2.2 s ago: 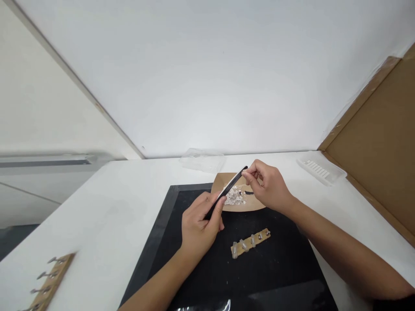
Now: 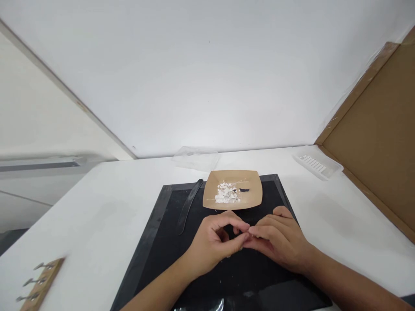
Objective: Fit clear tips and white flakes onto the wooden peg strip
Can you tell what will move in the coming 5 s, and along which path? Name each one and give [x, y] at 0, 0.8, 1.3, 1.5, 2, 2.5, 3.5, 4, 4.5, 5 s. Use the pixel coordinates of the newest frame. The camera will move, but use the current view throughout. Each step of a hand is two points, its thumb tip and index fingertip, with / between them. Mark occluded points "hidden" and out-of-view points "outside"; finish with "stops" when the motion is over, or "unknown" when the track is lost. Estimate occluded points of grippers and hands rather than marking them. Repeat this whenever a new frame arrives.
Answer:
left hand: [248, 235]/[249, 232] [250, 234]/[247, 232] [249, 228]/[248, 240] [246, 224]/[247, 233] [242, 235]/[249, 230] [245, 250]/[248, 233] [243, 251]/[248, 234] [244, 253]/[247, 234] [241, 248]/[243, 228] [196, 190]/[190, 183]
right hand: [249, 238]/[252, 235] [250, 235]/[252, 234] [246, 240]/[255, 237] [245, 242]/[256, 237] [254, 250]/[263, 229] [253, 251]/[260, 230] [251, 251]/[255, 225] [253, 242]/[259, 238] [252, 239]/[258, 237] [256, 253]/[257, 227]

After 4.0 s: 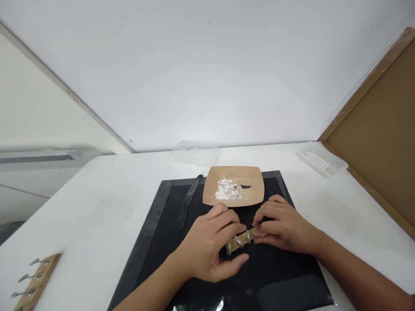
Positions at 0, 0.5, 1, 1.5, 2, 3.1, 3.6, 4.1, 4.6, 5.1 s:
sprue of clear nail tips: hidden hidden hidden hidden hidden hidden hidden hidden [304, 157] [266, 186]
left hand: [245, 252]/[249, 233] [242, 248]/[244, 227] [195, 186]/[189, 179] [195, 191]/[190, 191] [189, 193]/[188, 186] [189, 193]/[187, 187] [195, 190]/[188, 189] [197, 189]/[189, 189] [196, 187]/[184, 182] [220, 205]/[225, 199]
right hand: [254, 240]/[260, 236] [253, 238]/[260, 235] [258, 252]/[258, 225] [271, 198]/[274, 201] [305, 167]/[306, 172] [287, 186]/[287, 177] [291, 184]/[290, 183] [300, 175]/[294, 173] [307, 165]/[307, 165] [281, 189]/[281, 190]

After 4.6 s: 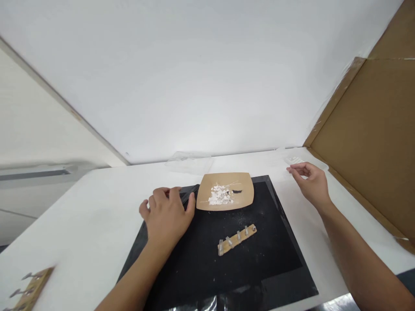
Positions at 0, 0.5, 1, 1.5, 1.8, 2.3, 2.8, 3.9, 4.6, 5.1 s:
sprue of clear nail tips: [287, 162] [253, 188] [239, 198] [232, 194] [232, 192] [234, 192] [243, 192] [274, 170] [268, 180] [268, 180]
clear nail tip: hidden hidden hidden hidden hidden hidden [238, 229] [223, 205] [233, 222] [238, 230]
left hand: [190, 194]/[179, 190] [211, 207]/[216, 202] [236, 226]/[238, 222] [230, 220]/[235, 217] [229, 219]/[235, 217] [231, 224]/[234, 218] [237, 231]/[239, 229] [219, 210]/[221, 206] [225, 221]/[230, 224] [237, 230]/[236, 230]
right hand: [290, 168]/[291, 168] [265, 190]/[266, 191] [252, 202]/[257, 206] [247, 214]/[244, 206] [240, 221]/[240, 218] [243, 220]/[244, 219] [242, 229]/[242, 225] [266, 185]/[269, 185] [253, 208]/[255, 203] [240, 239]/[239, 233]

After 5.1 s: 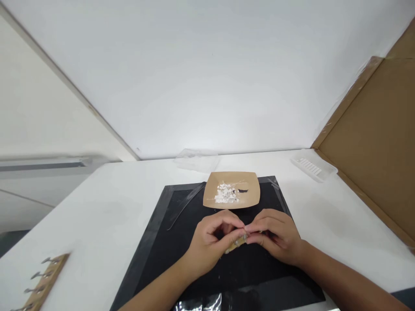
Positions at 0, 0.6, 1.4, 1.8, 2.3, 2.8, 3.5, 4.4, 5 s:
black nail file: [185, 206] [185, 206] [192, 193] [189, 194] [200, 185] [211, 191] [212, 192] stops
clear nail tip: [245, 230] [245, 227] [261, 202] [260, 199] [251, 199] [222, 185] [224, 183] stops
left hand: [243, 230]/[242, 229] [243, 228]/[245, 231] [195, 197]/[183, 199] [185, 195]/[181, 197] [200, 187]/[203, 186] [211, 196]/[215, 190] [214, 197]/[220, 191] stops
right hand: [247, 239]/[246, 232] [243, 233]/[246, 229] [263, 199]/[264, 202] [263, 199]/[261, 202] [253, 196]/[252, 205] [226, 185]/[226, 193] [228, 183]/[229, 191] [234, 181]/[235, 186] [229, 181]/[234, 186]

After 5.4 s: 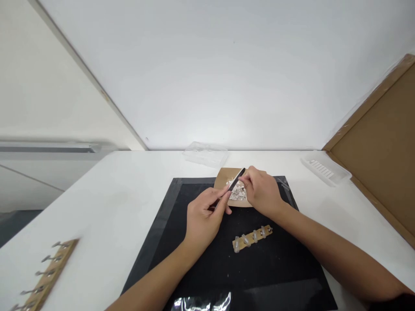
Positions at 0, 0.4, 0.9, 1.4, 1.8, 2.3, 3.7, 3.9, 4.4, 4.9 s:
black nail file: [229, 190] [229, 190] [230, 190] [231, 189] [232, 189] [206, 182] [211, 189] stops
clear nail tip: [239, 178] [235, 185] [233, 187] [233, 186] [237, 179] [254, 177] [272, 195] stops
left hand: [229, 194]/[234, 188] [229, 194]/[236, 193] [229, 193]/[236, 200] [230, 193]/[237, 193] [229, 194]/[237, 196] [206, 180]/[207, 177] [227, 211]/[216, 214] [226, 207]/[220, 214] [219, 201]/[215, 207] [219, 185]/[221, 189]
right hand: [241, 179]/[245, 186] [238, 181]/[244, 188] [237, 181]/[242, 189] [236, 181]/[242, 189] [238, 181]/[243, 188] [257, 174]/[263, 183] [274, 195]/[278, 202] stops

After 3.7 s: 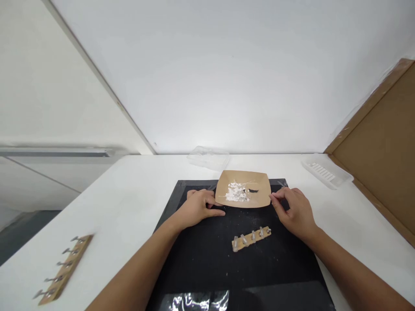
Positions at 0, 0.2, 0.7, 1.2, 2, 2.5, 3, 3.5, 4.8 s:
clear nail tip: [270, 196] [270, 196] [269, 197] [269, 196] [270, 196] [269, 197] [269, 198] [254, 225] [254, 232]
left hand: [227, 211]/[217, 215] [227, 208]/[221, 215] [220, 202]/[216, 208] [220, 186]/[222, 190] [217, 198]/[221, 201] [218, 214]/[226, 212] [218, 210]/[225, 209] [245, 232]/[251, 227] [251, 236]/[253, 234]
right hand: [272, 196]/[277, 203] [272, 197]/[276, 203] [271, 197]/[276, 205] [271, 197]/[276, 204] [272, 198]/[277, 204] [272, 198]/[276, 204] [271, 199]/[276, 204] [257, 225]/[264, 228] [247, 249]/[259, 241]

